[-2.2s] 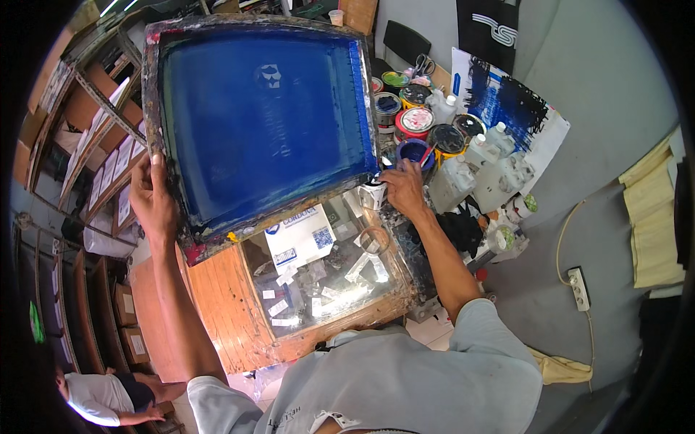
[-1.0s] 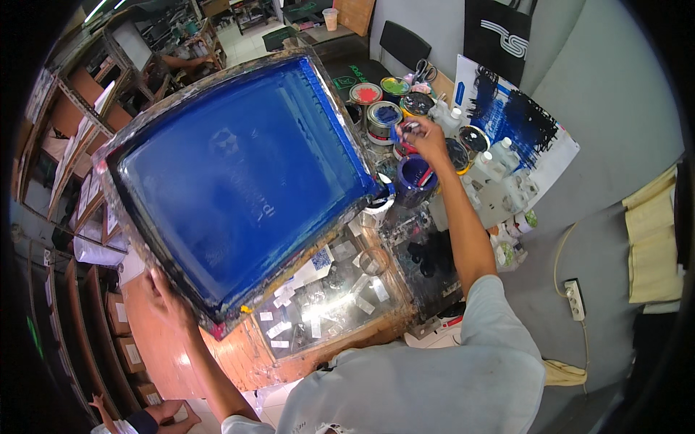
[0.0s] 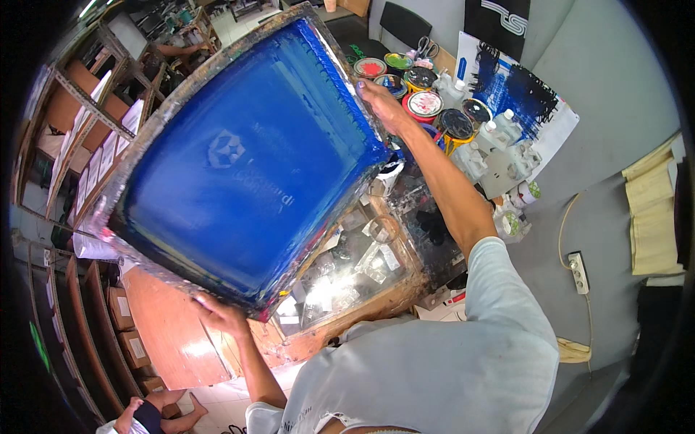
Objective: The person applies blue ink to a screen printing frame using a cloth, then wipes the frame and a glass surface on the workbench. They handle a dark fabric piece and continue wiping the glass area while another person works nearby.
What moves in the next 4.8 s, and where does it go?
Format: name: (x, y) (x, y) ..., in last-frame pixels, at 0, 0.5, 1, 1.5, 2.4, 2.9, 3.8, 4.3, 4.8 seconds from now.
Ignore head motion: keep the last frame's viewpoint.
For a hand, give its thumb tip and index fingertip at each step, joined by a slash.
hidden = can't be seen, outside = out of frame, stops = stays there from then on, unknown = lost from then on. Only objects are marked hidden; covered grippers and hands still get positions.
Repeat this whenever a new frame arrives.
blue screen printing frame: (248, 168) (254, 197) (229, 253) (232, 222) (194, 250) (194, 251) (197, 242) (177, 257) (168, 277)
dark ink-stained wiping cloth: hidden hidden hidden hidden hidden hidden (432, 245) (417, 223) (170, 137)
white tub of blue ink: (390, 170) (390, 170) (390, 170) (390, 170) (374, 167) (377, 126) stops
left hand: (198, 295)/(191, 284) (265, 290)/(265, 281) (91, 269)/(76, 240) (106, 211)/(104, 190) (87, 265)/(86, 254) (86, 272)/(84, 261) (87, 247)/(86, 232) (97, 247)/(92, 236) (104, 253)/(98, 247)
right hand: (359, 84)/(349, 85) (265, 85)/(264, 73) (148, 223)/(159, 197) (430, 224)/(429, 218) (374, 189)/(361, 136) (374, 140)/(372, 101) (429, 240)/(435, 240) (421, 222)/(423, 215) (180, 147)/(163, 126)

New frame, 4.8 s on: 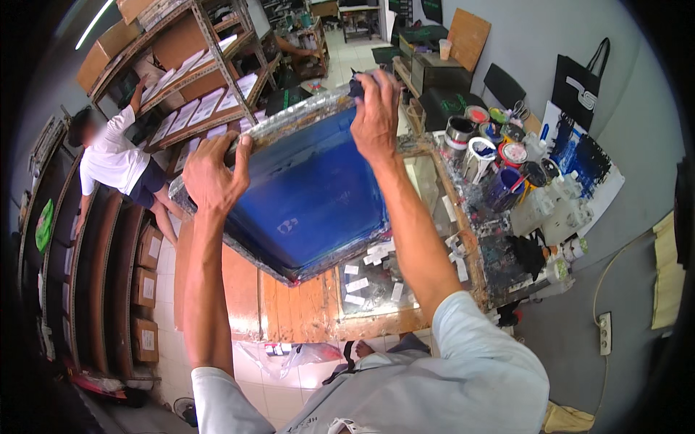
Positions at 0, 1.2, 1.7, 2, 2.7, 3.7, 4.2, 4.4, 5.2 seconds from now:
blue screen printing frame: (299, 190) (291, 195) (303, 195) (309, 188) (306, 188) (310, 184) (263, 201) (225, 239) (243, 339)
dark ink-stained wiping cloth: (357, 87) (393, 81) (396, 78) (356, 62) (370, 84) (363, 70) (424, 78) (364, 170) (218, 318)
left hand: (247, 139)/(235, 136) (251, 142)/(236, 134) (253, 154)/(236, 145) (242, 159)/(225, 152) (246, 159)/(230, 149) (245, 160)/(223, 149) (202, 158)/(181, 177) (134, 227)/(130, 252) (235, 391)/(223, 388)
right hand: (357, 99)/(360, 76) (391, 82)/(383, 75) (398, 85)/(392, 73) (358, 68)/(351, 62) (363, 78)/(361, 80) (351, 69)/(361, 63) (459, 67)/(420, 68) (375, 154)/(366, 153) (216, 322)/(213, 312)

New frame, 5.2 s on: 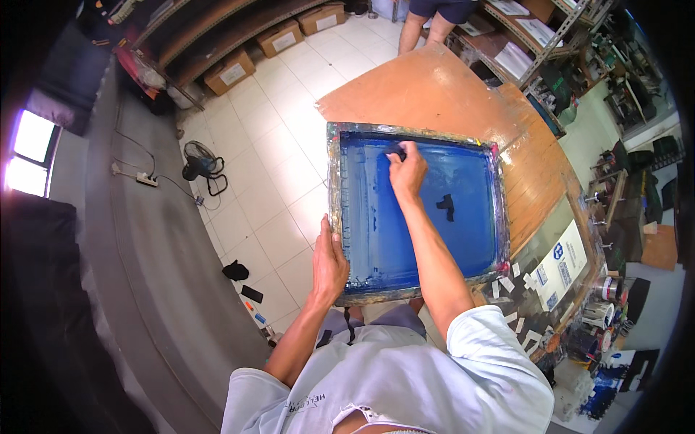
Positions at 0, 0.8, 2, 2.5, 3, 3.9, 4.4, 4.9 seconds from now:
dark ink-stained wiping cloth: (396, 153) (362, 238) (346, 167) (454, 189) (358, 147) (350, 234) (363, 280) (353, 169)
small dark fabric scrap: (446, 205) (446, 205) (446, 205) (452, 190) hidden hidden hidden (383, 260)
left hand: (335, 236)/(322, 215) (336, 234)/(329, 216) (338, 242)/(329, 227) (337, 244)/(330, 227) (343, 253)/(332, 236) (328, 238)/(321, 224) (327, 237)/(322, 223) (333, 243)/(325, 228)
right hand: (390, 153)/(399, 143) (364, 236)/(358, 230) (348, 170)/(339, 164) (448, 193)/(451, 182) (350, 156)/(354, 141) (355, 240)/(349, 238) (381, 273)/(364, 277) (365, 183)/(350, 181)

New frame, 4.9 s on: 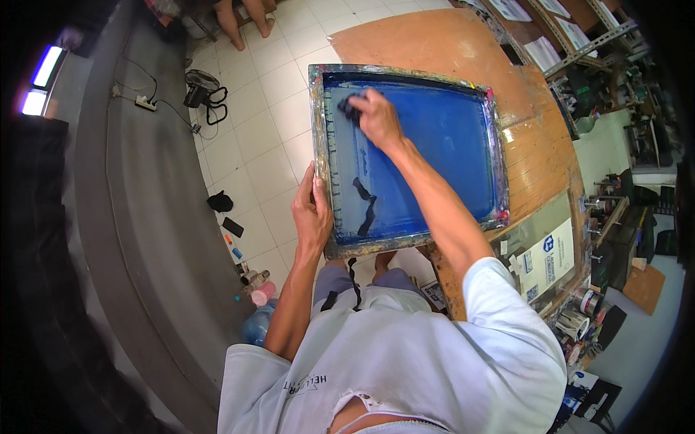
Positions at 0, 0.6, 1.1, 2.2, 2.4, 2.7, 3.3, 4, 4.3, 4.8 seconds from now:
blue screen printing frame: (408, 157) (399, 151) (406, 155) (395, 160) (398, 159) (391, 152) (396, 152) (399, 163) (390, 158) (392, 157)
dark ink-stained wiping cloth: (351, 109) (359, 186) (357, 85) (323, 148) (321, 89) (321, 214) (322, 219) (325, 99) (331, 116) (343, 91)
small dark fabric scrap: (366, 206) (356, 194) hidden hidden hidden hidden hidden hidden hidden hidden
left hand: (316, 179)/(310, 163) (309, 172)/(304, 158) (319, 183)/(308, 161) (308, 188)/(299, 170) (310, 183)/(301, 166) (297, 171)/(291, 158) (295, 164)/(292, 152) (312, 185)/(305, 171) (310, 188)/(302, 174) (301, 182)/(293, 168)
right hand: (360, 125)/(346, 120) (378, 186)/(362, 178) (358, 90)/(361, 83) (329, 143)/(325, 144) (325, 98)/(322, 96) (328, 208)/(323, 205) (326, 219)/(319, 213) (325, 103)/(322, 96) (337, 121)/(334, 113) (342, 96)/(341, 94)

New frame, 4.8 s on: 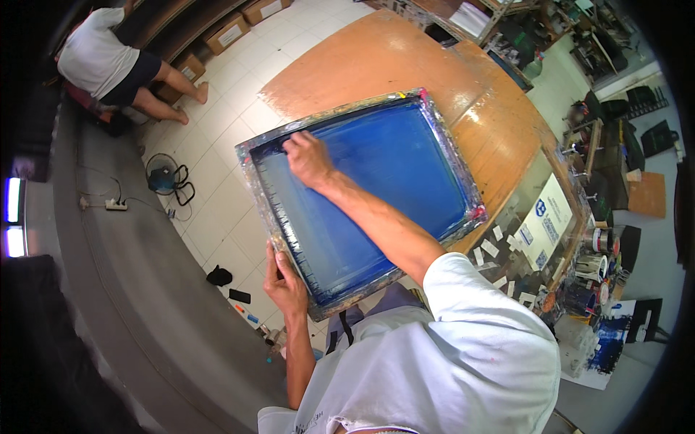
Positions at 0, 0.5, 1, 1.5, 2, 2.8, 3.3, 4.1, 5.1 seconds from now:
blue screen printing frame: (358, 197) (365, 201) (368, 208) (364, 208) (361, 209) (364, 201) (373, 193) (356, 191) (397, 156)
dark ink-stained wiping cloth: (289, 146) (426, 108) (453, 234) (308, 237) (282, 219) (305, 260) (355, 276) (562, 257) (592, 276)
left hand: (281, 254)/(270, 241) (279, 252)/(269, 240) (283, 248)/(276, 236) (281, 255)/(272, 241) (292, 258)/(277, 242) (277, 245)/(270, 232) (265, 240)/(264, 229) (244, 226)/(250, 226) (264, 251)/(253, 231)
right hand: (290, 152)/(289, 150) (425, 118)/(422, 116) (448, 236)/(446, 229) (317, 226)/(317, 218) (296, 209)/(291, 204) (306, 251)/(300, 245) (339, 274)/(332, 269) (541, 251)/(541, 240) (570, 280)/(581, 270)

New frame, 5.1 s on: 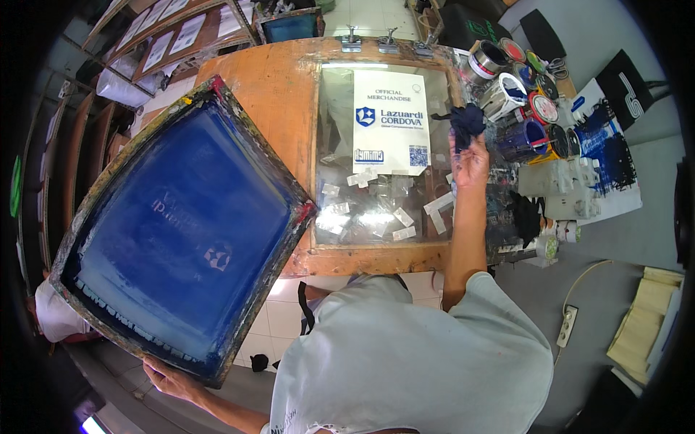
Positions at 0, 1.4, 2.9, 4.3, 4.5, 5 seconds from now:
blue screen printing frame: (182, 233) (116, 367) (125, 263) (152, 131) (164, 102) (164, 102)
dark ink-stained wiping cloth: (466, 124) (423, 143) (439, 146) stops
left hand: (146, 359)/(149, 349) (132, 415)/(125, 407) (108, 261)/(104, 265) (146, 147)/(142, 138) (147, 159)/(145, 151) (109, 235)/(103, 227)
right hand: (469, 142)/(475, 119) (390, 173)/(400, 152) (242, 103)/(230, 74) (230, 160)/(250, 144) (232, 162)/(250, 145) (217, 167)/(231, 146)

